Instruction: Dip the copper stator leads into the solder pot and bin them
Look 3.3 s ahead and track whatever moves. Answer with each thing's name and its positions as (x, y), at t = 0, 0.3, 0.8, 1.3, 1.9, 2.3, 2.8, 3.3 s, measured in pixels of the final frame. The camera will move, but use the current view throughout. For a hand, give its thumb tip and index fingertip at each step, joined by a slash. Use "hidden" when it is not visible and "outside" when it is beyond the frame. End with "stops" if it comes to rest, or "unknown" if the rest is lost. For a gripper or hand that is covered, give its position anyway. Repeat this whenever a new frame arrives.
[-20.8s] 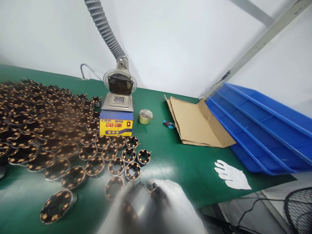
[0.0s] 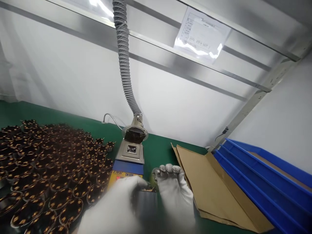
metal stator with copper windings: hidden (141, 185) (139, 189) (135, 191) (142, 189) (138, 196) (138, 191) (146, 191)
right hand: (177, 172)/(170, 170) (142, 185)/(133, 173) (150, 181)/(130, 181) (147, 186)/(131, 188) (154, 182)/(134, 182) (153, 185)/(128, 195) (131, 203)/(138, 173) (132, 197)/(149, 173)

